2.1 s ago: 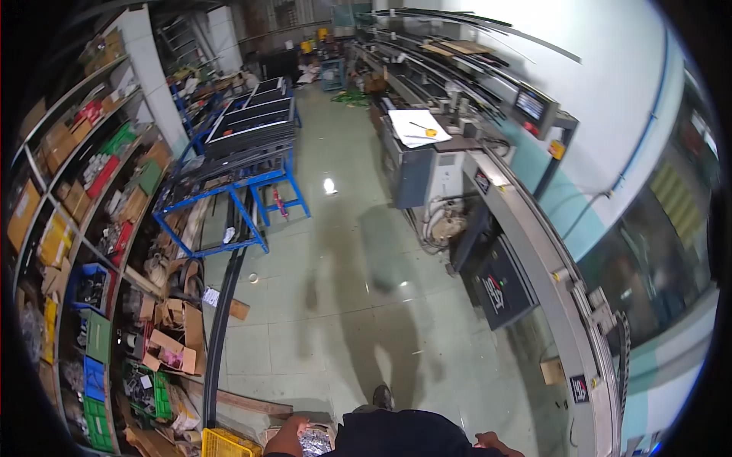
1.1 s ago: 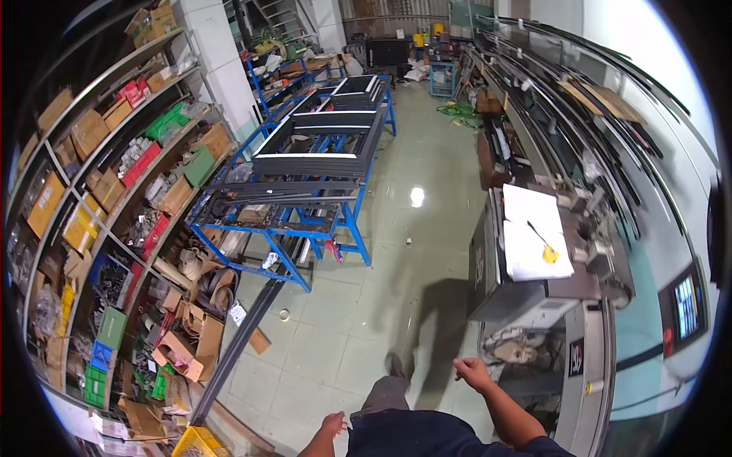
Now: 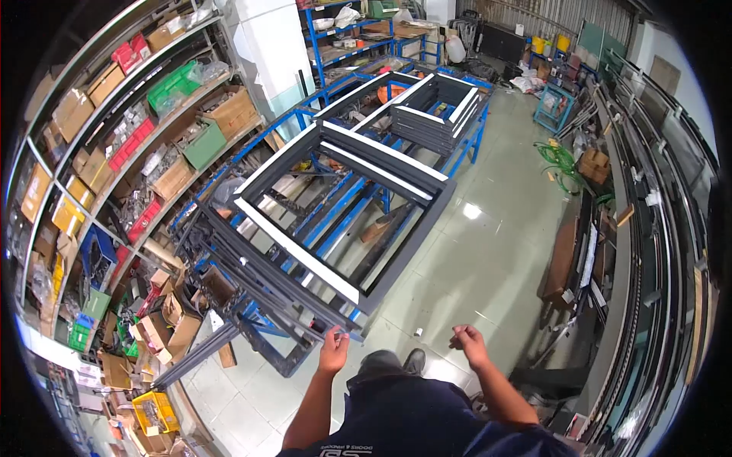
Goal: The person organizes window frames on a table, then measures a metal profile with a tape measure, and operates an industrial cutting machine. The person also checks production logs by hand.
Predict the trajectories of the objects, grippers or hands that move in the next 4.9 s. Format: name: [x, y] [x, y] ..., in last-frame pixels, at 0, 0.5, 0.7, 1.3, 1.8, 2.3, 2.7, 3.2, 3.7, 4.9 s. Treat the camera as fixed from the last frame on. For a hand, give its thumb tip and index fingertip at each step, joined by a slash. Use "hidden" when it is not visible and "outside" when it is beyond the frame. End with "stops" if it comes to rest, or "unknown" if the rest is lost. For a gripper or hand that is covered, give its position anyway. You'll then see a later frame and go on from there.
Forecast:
large black window frame with white film: [341, 206] [341, 206] [343, 196] [323, 185] [307, 183] [308, 182] [303, 178] [340, 147] [342, 108] [293, 120]
left hand: [345, 337]/[335, 327] [327, 273]/[326, 284] [324, 276]/[328, 288] [312, 273]/[322, 284] [277, 246]/[290, 255] [283, 239]/[271, 256] [282, 243]/[272, 247] [206, 201]/[209, 220] [286, 238]/[256, 211] [248, 185]/[240, 202]
right hand: [458, 329]/[454, 332] [463, 185]/[463, 187] [448, 165]/[450, 163] [389, 152]/[384, 161] [366, 148]/[365, 159] [362, 154]/[362, 151] [376, 154]/[375, 149] [379, 85]/[377, 76] [431, 69]/[410, 70] [376, 96]/[378, 97]

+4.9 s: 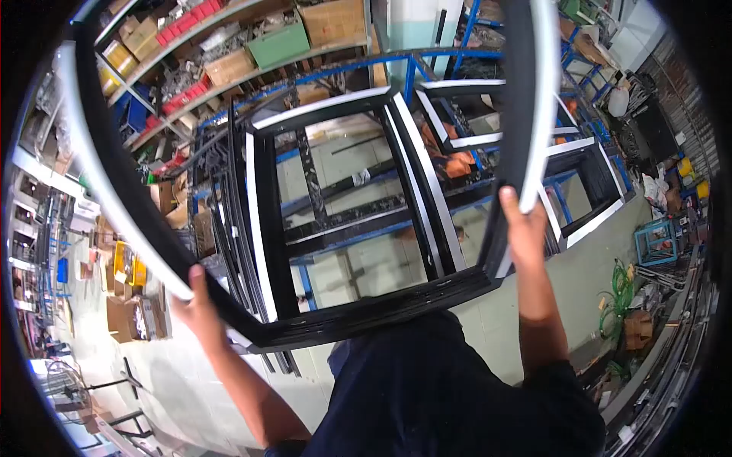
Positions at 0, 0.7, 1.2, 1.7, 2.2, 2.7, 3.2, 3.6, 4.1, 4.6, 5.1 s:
large black window frame with white film: [326, 149] [339, 199] [329, 202] [327, 205] [334, 199] [338, 193] [349, 206] [346, 214] stops
short black glazing strip: hidden hidden hidden [212, 288] [218, 233] [217, 241] [213, 240] [233, 275] [374, 293] stops
left hand: [193, 270]/[190, 271] [247, 252]/[239, 254] [253, 249]/[239, 248] [243, 249]/[247, 255] [231, 244]/[229, 248] [228, 247]/[226, 251] [211, 251]/[218, 259] [266, 290]/[269, 287] [388, 300]/[383, 294] [362, 301]/[357, 296] [365, 304]/[355, 300]
right hand: [505, 190]/[507, 185] [432, 207]/[442, 207] [434, 203]/[444, 199] [436, 205]/[443, 200] [438, 205]/[443, 201] [433, 206]/[441, 204] [440, 207]/[448, 206] [371, 218]/[375, 201] [383, 294]/[388, 284] [386, 294]/[389, 289] [386, 302]/[389, 294]

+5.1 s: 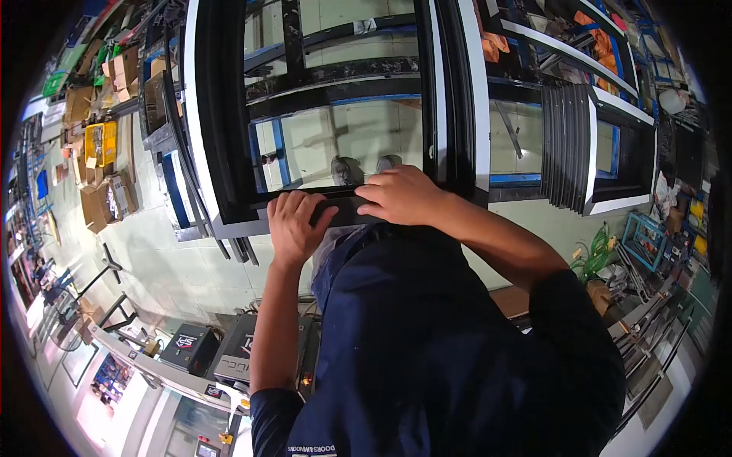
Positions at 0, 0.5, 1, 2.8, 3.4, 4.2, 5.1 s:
short black glazing strip: [343, 193] [343, 194] [294, 180] hidden [162, 181] [170, 161] [105, 186]
left hand: [334, 207]/[321, 200] [324, 200]/[310, 206] [311, 184]/[281, 184] [177, 202]/[168, 198] [169, 197]/[168, 198] [178, 176]/[177, 183] [110, 189]/[118, 178]
right hand: [364, 212]/[369, 197] [356, 210]/[382, 198] [344, 159]/[354, 134] [337, 203]/[354, 198] [323, 196]/[334, 192] [324, 195]/[334, 191] [169, 251]/[152, 199]

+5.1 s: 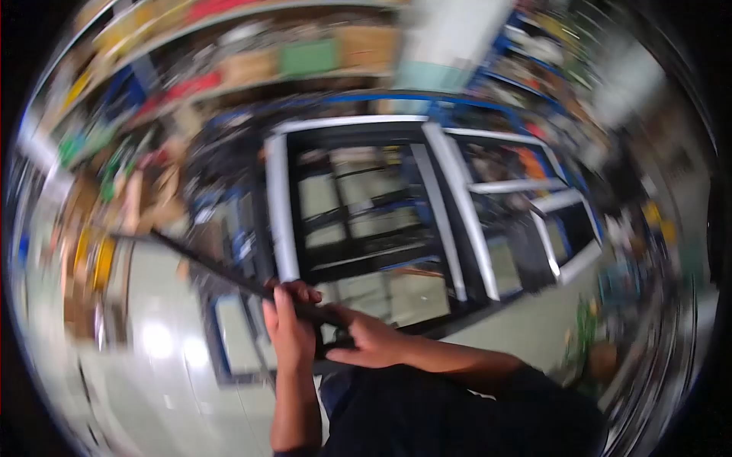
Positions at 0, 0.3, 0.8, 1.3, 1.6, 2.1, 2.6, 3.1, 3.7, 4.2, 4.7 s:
short black glazing strip: [257, 288] [412, 244] [553, 236] [551, 230] [548, 225] [550, 233] stops
short black glazing strip: [240, 249] [240, 249] [240, 249] [240, 249] [240, 249] [240, 249] [240, 249] [241, 258] [248, 253] [234, 268] [395, 335]
short black glazing strip: [245, 248] [245, 248] [245, 248] [245, 248] [245, 248] [245, 248] [245, 248] [245, 256] [252, 252] [239, 266] [395, 340]
left hand: [280, 289]/[288, 283] [419, 322]/[415, 309] [441, 304]/[429, 294] [501, 307]/[491, 298] [499, 298]/[487, 289] [497, 301]/[486, 294] [327, 308]/[320, 304] [273, 295]/[249, 288] [254, 294]/[247, 298] [234, 288]/[250, 294] [375, 344]/[369, 331]
right hand: [330, 353]/[320, 308] [438, 309]/[440, 304] [562, 262]/[567, 260] [560, 248]/[561, 248] [558, 249]/[556, 249] [556, 253]/[556, 252] [531, 253]/[535, 245] [441, 315]/[450, 299] [443, 315]/[449, 301] [443, 314]/[449, 300] [422, 330]/[425, 307]

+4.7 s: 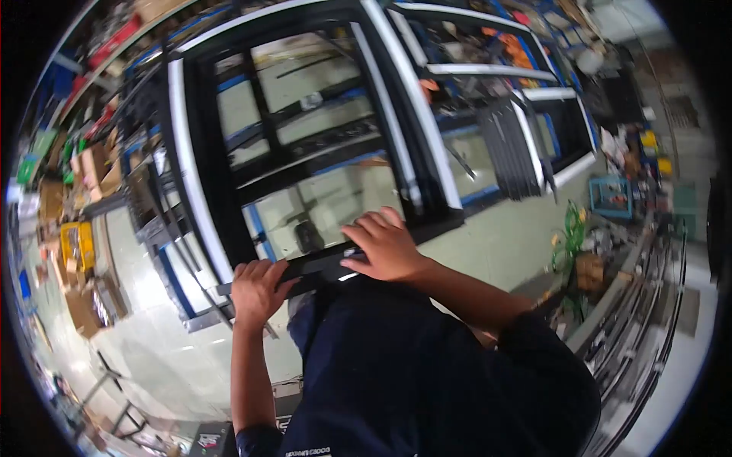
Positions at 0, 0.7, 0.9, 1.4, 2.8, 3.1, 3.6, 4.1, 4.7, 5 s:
short black glazing strip: [326, 262] [343, 257] [350, 251] [398, 158] [293, 224] [262, 236] [262, 227] [272, 169] [570, 140] [554, 138]
short black glazing strip: [326, 267] [346, 264] [353, 259] [418, 166] [300, 289] [284, 286] [296, 316] [302, 186] [295, 238] [266, 278]
left hand: [293, 281]/[282, 267] [309, 276]/[292, 267] [309, 275]/[289, 271] [303, 258]/[328, 290] [323, 329]/[310, 346] [299, 295]/[297, 308] [286, 309]/[296, 254] [404, 263]/[357, 153] [345, 253]/[304, 198] [308, 284]/[263, 243]
right hand: [347, 262]/[349, 231] [364, 254]/[380, 237] [370, 251]/[375, 228] [407, 198]/[397, 166] [257, 148]/[261, 172] [349, 101]/[341, 99] [349, 189]/[341, 177] [341, 245]/[314, 224] [573, 181]/[572, 181] [562, 172]/[564, 174]

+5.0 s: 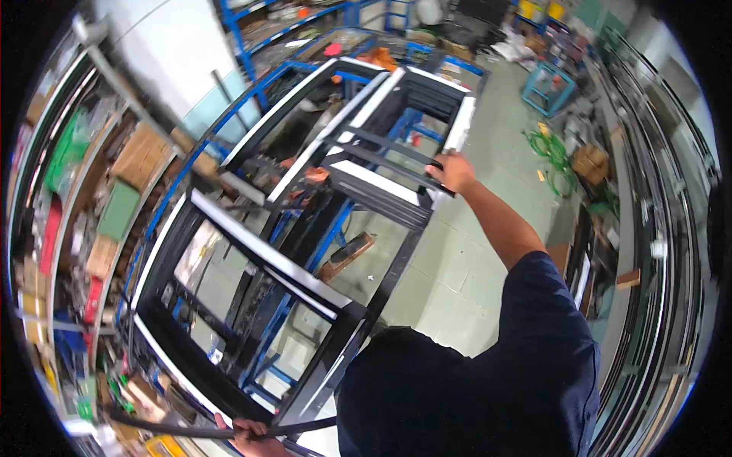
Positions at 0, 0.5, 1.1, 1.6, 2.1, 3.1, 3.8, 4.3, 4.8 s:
short black glazing strip: [217, 433] [265, 401] [257, 411] [231, 364] [231, 362] [215, 387] [265, 400] [288, 398] [290, 397]
short black glazing strip: [175, 452] [175, 452] [175, 452] [180, 435] [159, 424] [156, 426] [231, 424] [233, 426] [237, 422]
long black glazing strip: hidden [188, 395] [188, 395] [188, 395] [173, 387] [215, 377] [264, 388] [266, 301] [270, 258]
left hand: [241, 429]/[215, 415] [271, 405]/[261, 398] [233, 427]/[221, 424] [221, 432]/[229, 431] [205, 410]/[200, 416] [224, 393]/[217, 371] [244, 398]/[240, 384] [247, 390]/[244, 378] [249, 391]/[240, 378]
right hand: [429, 167]/[438, 162] [354, 266]/[340, 254] [298, 385]/[291, 372] [276, 393]/[279, 386] [274, 398]/[277, 392] [266, 386]/[266, 367] [300, 381]/[312, 372] [289, 313]/[301, 319] [278, 279]/[281, 266]

